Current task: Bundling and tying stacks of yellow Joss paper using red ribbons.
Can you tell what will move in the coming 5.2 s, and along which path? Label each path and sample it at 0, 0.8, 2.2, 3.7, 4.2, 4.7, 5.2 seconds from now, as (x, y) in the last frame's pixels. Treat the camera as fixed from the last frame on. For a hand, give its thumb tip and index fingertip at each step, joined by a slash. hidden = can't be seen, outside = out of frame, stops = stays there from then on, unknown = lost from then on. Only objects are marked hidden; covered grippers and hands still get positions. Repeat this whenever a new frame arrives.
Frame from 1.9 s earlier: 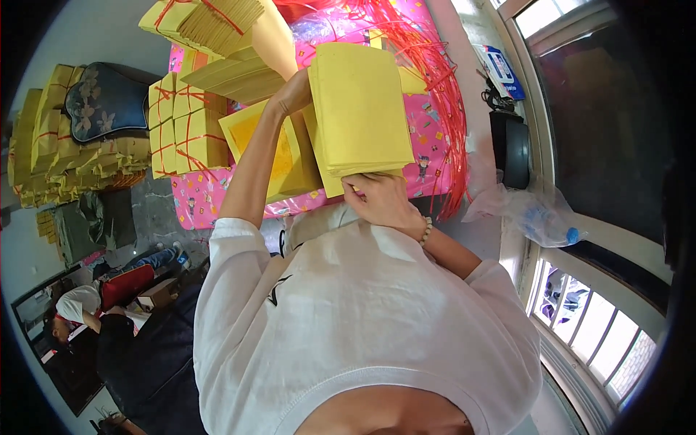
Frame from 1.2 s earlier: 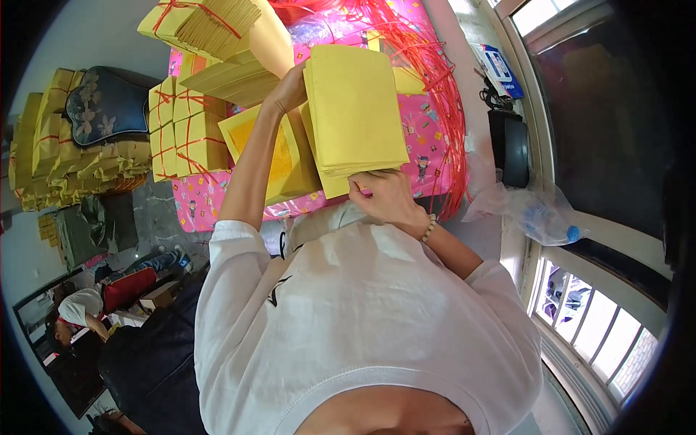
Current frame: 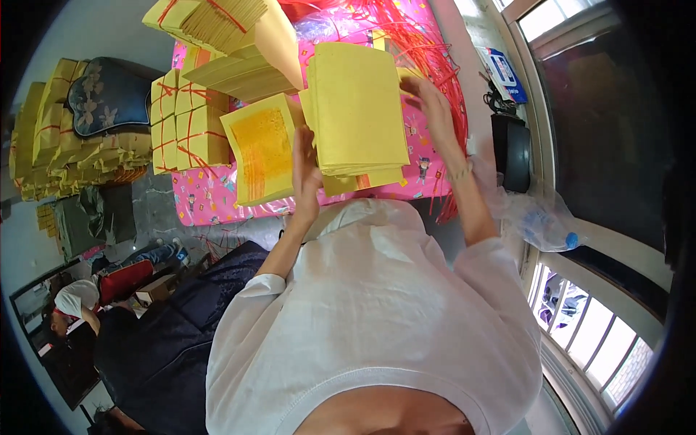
left hand: (322, 164)/(299, 128) (366, 184)/(340, 126) (361, 189)/(337, 127) (370, 178)/(315, 118) (371, 180)/(305, 116) (351, 169)/(339, 117) (301, 109)/(315, 93)
right hand: (422, 84)/(404, 81) (361, 40)/(347, 50) (369, 50)/(353, 53) (314, 51)/(321, 76) (314, 55)/(316, 74) (326, 60)/(324, 66) (409, 94)/(393, 81)

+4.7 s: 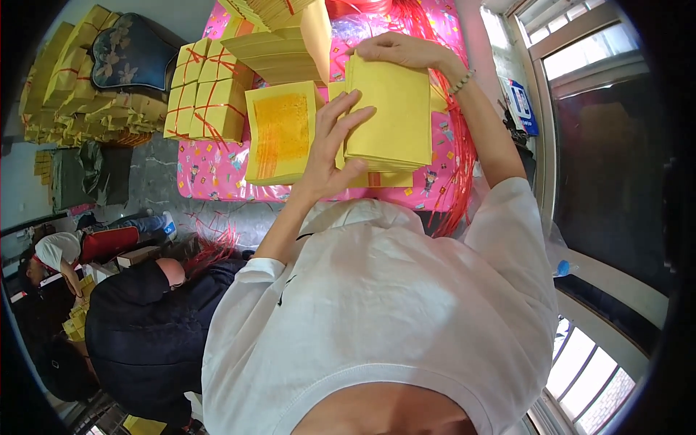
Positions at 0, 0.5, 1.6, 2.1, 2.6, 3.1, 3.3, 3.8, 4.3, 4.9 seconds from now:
stack of yellow joss paper: (388, 112) (384, 107) (385, 105) (387, 105) (383, 106) (373, 112) (371, 114) (368, 118) (365, 124) (377, 117)
left hand: (372, 160)/(369, 110) (328, 99)/(342, 88) (339, 78)/(344, 58) (340, 79)/(344, 59) (334, 92)/(350, 84) unknown
right hand: (363, 57)/(357, 63) (432, 105)/(418, 91) (430, 87)/(425, 66) (431, 86)/(423, 66) (431, 98)/(418, 73) (417, 100)/(407, 83) (411, 107)/(408, 88) (418, 103)/(404, 85) (418, 101)/(402, 87) (415, 67)/(407, 70)

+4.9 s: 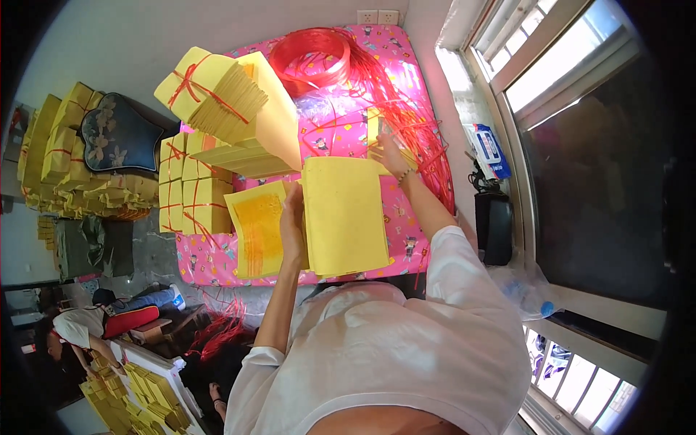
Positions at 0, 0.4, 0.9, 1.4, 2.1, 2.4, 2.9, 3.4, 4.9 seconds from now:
stack of yellow joss paper: (341, 213) (345, 216) (345, 216) (345, 216) (345, 216) (345, 216) (345, 216) (346, 208) (364, 198)
red ribbon strand: hidden (384, 73) (350, 45) (346, 91) (344, 176) (342, 183) (344, 199) (346, 196) (358, 190)
right hand: (382, 131)/(375, 134) (393, 58)/(380, 56) (394, 9)/(371, 1) (418, 87)/(401, 82) (384, 172)/(368, 176) (408, 165)/(395, 164) (406, 192)/(398, 197) (400, 202)/(393, 210) (397, 202)/(389, 203)

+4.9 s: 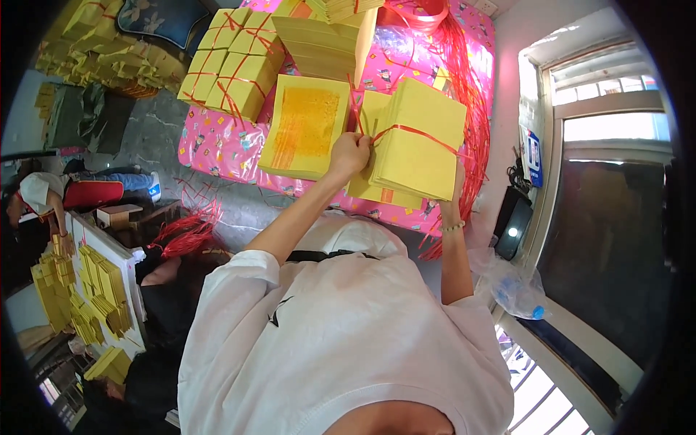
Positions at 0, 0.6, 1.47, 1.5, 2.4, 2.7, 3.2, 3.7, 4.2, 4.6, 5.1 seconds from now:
stack of yellow joss paper: (420, 139) (433, 147) (425, 144) (425, 143) (431, 160) (416, 137) (411, 153) stops
red ribbon strand: (413, 130) (428, 138) (416, 134) (416, 133) (392, 141) (386, 143) (378, 158) (409, 130) (415, 125) stops
left hand: (366, 136)/(368, 146) (369, 136)/(373, 144) (369, 134)/(375, 140) (369, 135)/(376, 141) (394, 103)/(412, 94) (400, 156)/(427, 147) (396, 195)/(414, 187) (408, 144)/(410, 133) (410, 134)/(413, 127) (413, 131)/(416, 125) (411, 127)/(415, 125)
right hand: (442, 158)/(434, 156) (438, 169)/(440, 167) (442, 163)/(436, 163) (441, 162)/(435, 163) (457, 99)/(446, 100) (445, 81)/(436, 82) (428, 107)/(423, 107) (433, 135)/(431, 127) (432, 136)/(435, 121) (416, 145)/(424, 122) (424, 143)/(428, 122)

